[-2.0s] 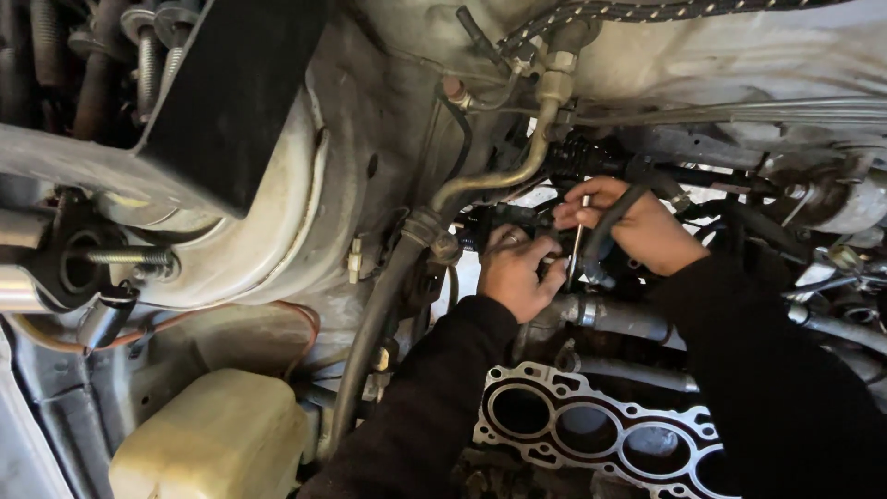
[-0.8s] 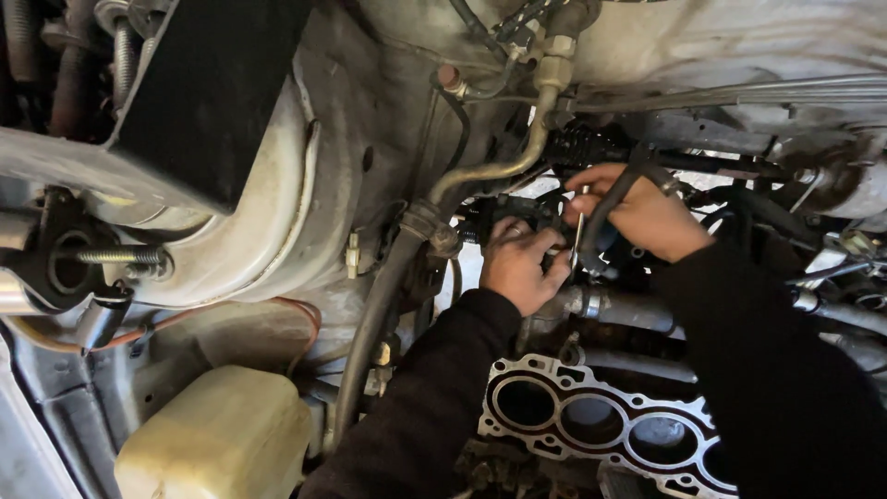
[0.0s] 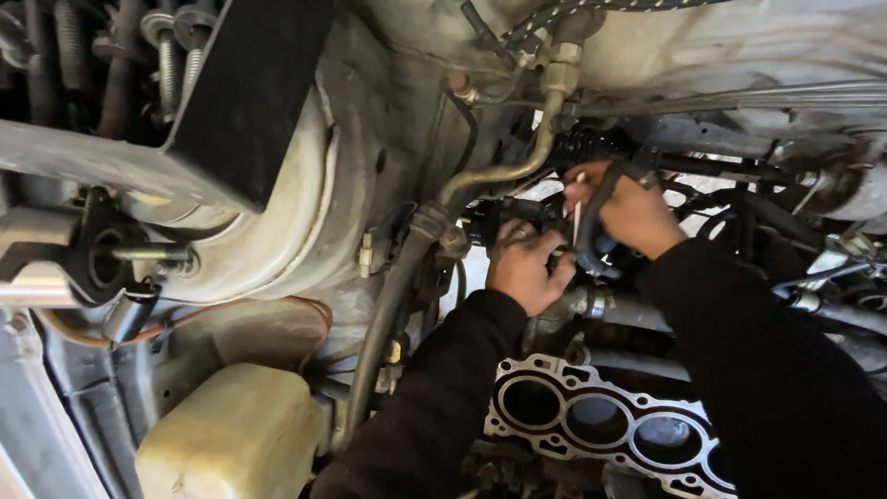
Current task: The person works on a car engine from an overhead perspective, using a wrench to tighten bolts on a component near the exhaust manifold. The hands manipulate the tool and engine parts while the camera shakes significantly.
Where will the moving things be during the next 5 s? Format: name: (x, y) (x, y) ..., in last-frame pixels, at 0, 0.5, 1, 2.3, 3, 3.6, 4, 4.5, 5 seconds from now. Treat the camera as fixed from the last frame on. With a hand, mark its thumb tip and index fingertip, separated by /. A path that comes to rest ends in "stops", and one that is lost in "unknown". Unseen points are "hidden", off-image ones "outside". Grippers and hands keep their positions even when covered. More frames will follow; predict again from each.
silver socket extension bar: (577, 222) (641, 162) (846, 304) (551, 235) (551, 238) (555, 234) stops
left hand: (570, 258)/(560, 247) (571, 253)/(563, 244) (635, 280)/(632, 245) (525, 323)/(516, 309) (566, 255)/(544, 250) (571, 255)/(553, 245) stops
right hand: (576, 188)/(574, 182) (697, 119)/(679, 126) (847, 305)/(846, 281) (556, 190)/(554, 189) (544, 205)/(570, 199) (545, 202)/(551, 181) (549, 205)/(552, 195) (548, 200)/(558, 195) (551, 206)/(551, 202)

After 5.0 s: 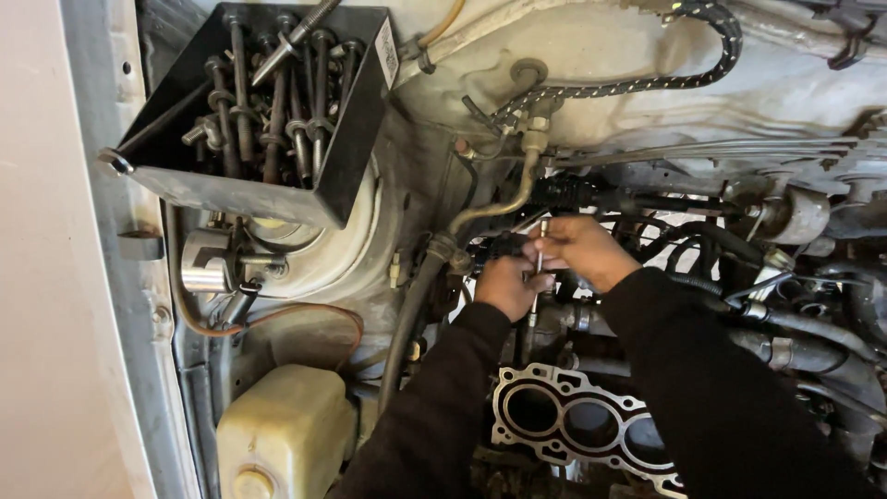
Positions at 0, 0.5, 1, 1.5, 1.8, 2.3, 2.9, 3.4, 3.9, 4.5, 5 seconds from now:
silver socket extension bar: (538, 265) (535, 263) (535, 267) (533, 268) (532, 251) stops
left hand: (551, 283)/(539, 273) (551, 286)/(538, 281) (549, 286)/(536, 280) (546, 288)/(536, 279) (542, 276)/(530, 270) (537, 263)/(531, 261) (538, 257)/(537, 253) (528, 264)/(528, 262) (535, 267)/(529, 265) stops
right hand: (533, 244)/(534, 241) (525, 242)/(536, 241) (530, 244)/(539, 240) (530, 241)/(543, 242) (531, 226)/(532, 211) (531, 221)/(532, 210) (532, 226)/(531, 222) (526, 231)/(540, 232) (535, 223)/(535, 217) stops

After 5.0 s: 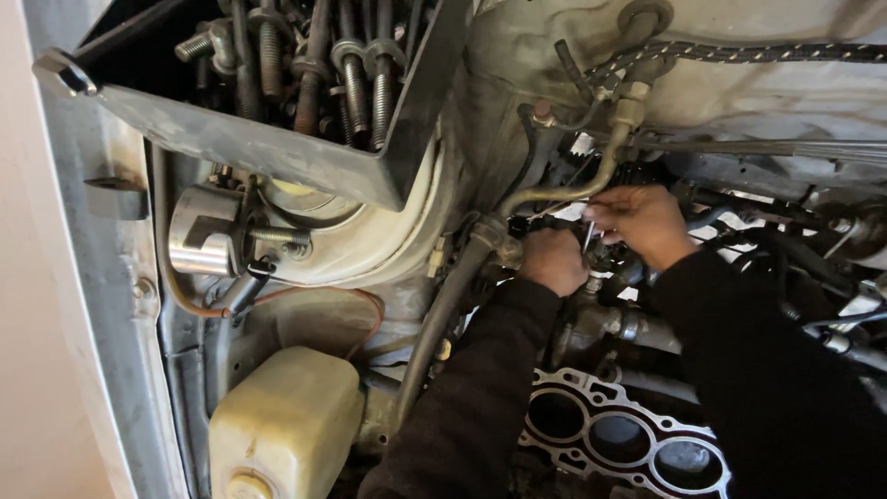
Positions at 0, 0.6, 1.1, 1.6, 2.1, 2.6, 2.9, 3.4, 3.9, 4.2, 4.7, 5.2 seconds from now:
ratchet wrench with orange handle: (565, 214) (565, 214) (565, 214) (565, 214) (565, 214) (565, 214) (565, 214) (565, 214) (565, 214) (565, 214) (565, 214) (590, 204)
left hand: (582, 265)/(570, 254) (583, 267)/(571, 258) (593, 269)/(576, 268) (603, 266)/(576, 270) (596, 266)/(575, 268) (599, 264)/(574, 261) (599, 268)/(571, 265) (594, 272)/(571, 264) (590, 271)/(571, 265) (592, 268)/(572, 263) (595, 270)/(575, 270) (616, 216)/(619, 197)
right hand: (588, 214)/(588, 207) (594, 214)/(592, 209) (598, 218)/(603, 213) (599, 216)/(599, 207) (594, 221)/(592, 211) (591, 222)/(591, 215) (587, 224)/(589, 217) (589, 228)/(587, 219) (591, 225)/(594, 215) (590, 224)/(593, 214) (598, 221)/(596, 215) (608, 233)/(607, 213)

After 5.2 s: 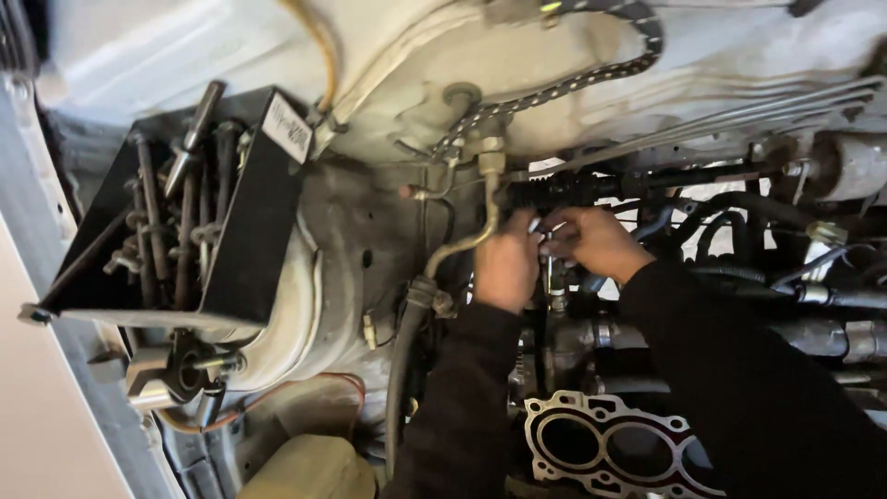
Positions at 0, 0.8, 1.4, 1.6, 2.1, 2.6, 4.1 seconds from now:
ratchet wrench with orange handle: (524, 230) (529, 224) (529, 231) (531, 234) (540, 242) (515, 240) (520, 221)
left hand: (534, 240)/(532, 222) (566, 244)/(558, 227) (533, 245)/(523, 229) (579, 255)/(567, 229) (555, 251)/(537, 234) (478, 242)/(488, 233) (528, 235)/(519, 220)

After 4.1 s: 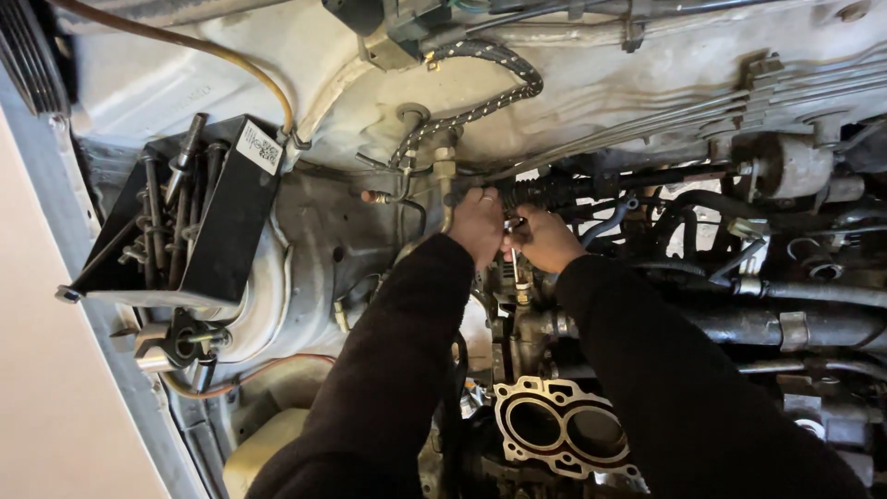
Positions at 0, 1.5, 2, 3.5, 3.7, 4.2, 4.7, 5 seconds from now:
silver socket extension bar: (516, 266) (513, 272) (512, 272) hidden hidden (534, 297) (537, 298) (540, 310)
ratchet wrench with orange handle: (499, 223) (499, 221) (498, 225) (516, 232) (529, 240) (523, 243) (528, 237) (537, 244)
left hand: (499, 236)/(490, 222) (503, 248)/(498, 240) (507, 245)/(500, 245) (517, 232)/(512, 229) (538, 257)/(529, 245) (538, 244)/(530, 240) (538, 237)/(532, 236) (547, 247)/(542, 243)
right hand: (511, 242)/(512, 221) (506, 250)/(505, 237) (508, 249)/(505, 229) (542, 283)/(545, 258) (548, 282)/(550, 256) (543, 282)/(545, 261) (541, 284)/(543, 267) (549, 282)/(553, 255)

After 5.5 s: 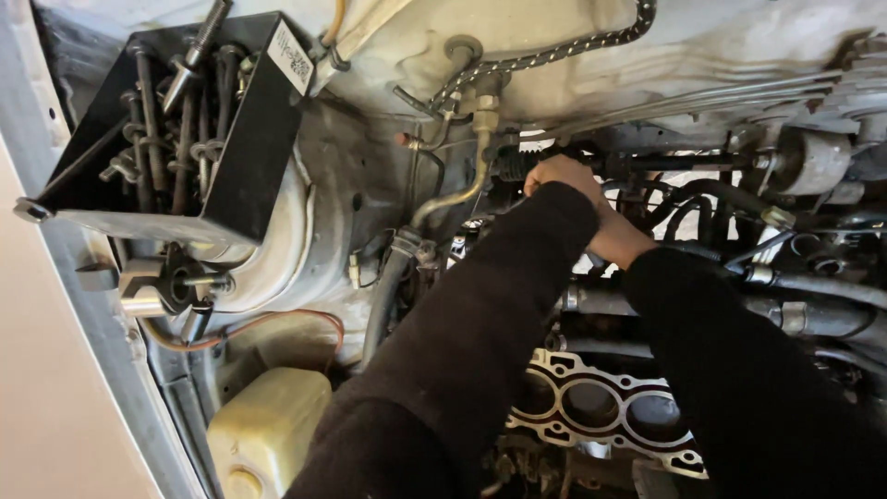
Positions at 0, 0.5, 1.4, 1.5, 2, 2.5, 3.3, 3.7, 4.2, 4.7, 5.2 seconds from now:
silver socket extension bar: (567, 262) (564, 257) hidden hidden hidden hidden hidden (569, 250) (568, 251) (568, 241) (572, 241)
ratchet wrench with orange handle: (552, 198) (528, 199) (539, 203) (553, 195) (550, 195) (554, 201) (548, 186) (536, 191) (556, 186) stops
left hand: (585, 190)/(574, 188) (583, 203)/(576, 182) (613, 181)/(583, 180) (621, 185)/(580, 182) (634, 180)/(595, 187) (648, 169)/(588, 172) (637, 162)/(582, 184) (603, 159)/(581, 176) (578, 210)/(563, 182) (561, 206)/(550, 196) (558, 202)/(548, 193)
right hand: (552, 220)/(554, 205) (575, 233)/(571, 216) (579, 223)/(572, 212) (582, 226)/(577, 215) (578, 231)/(580, 214) (581, 223)/(576, 201) (577, 219)/(574, 205) (565, 225)/(566, 202) (570, 229)/(571, 205) (561, 205)/(561, 176) (566, 210)/(569, 184)

